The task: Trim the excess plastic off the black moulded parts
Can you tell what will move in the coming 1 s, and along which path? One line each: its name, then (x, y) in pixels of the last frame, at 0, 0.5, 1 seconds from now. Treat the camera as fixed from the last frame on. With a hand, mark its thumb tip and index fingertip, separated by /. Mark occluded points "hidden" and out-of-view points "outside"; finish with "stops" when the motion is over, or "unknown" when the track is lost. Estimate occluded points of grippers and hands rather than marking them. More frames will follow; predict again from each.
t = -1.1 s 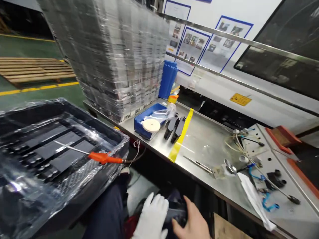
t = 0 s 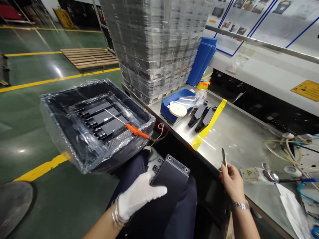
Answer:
black moulded plastic housing: (167, 186) (152, 176) hidden
slim metal trimming knife: (225, 161) (202, 184) (194, 186)
left hand: (166, 185)/(169, 174) (153, 163)/(161, 165) unknown
right hand: (221, 165)/(220, 167) (201, 187)/(196, 190) (195, 193)/(190, 193)

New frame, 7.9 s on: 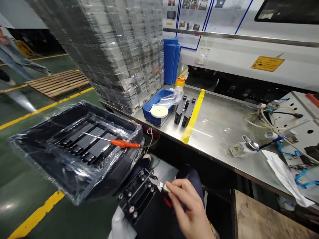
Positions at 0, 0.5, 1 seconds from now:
black moulded plastic housing: hidden (143, 205) (150, 201)

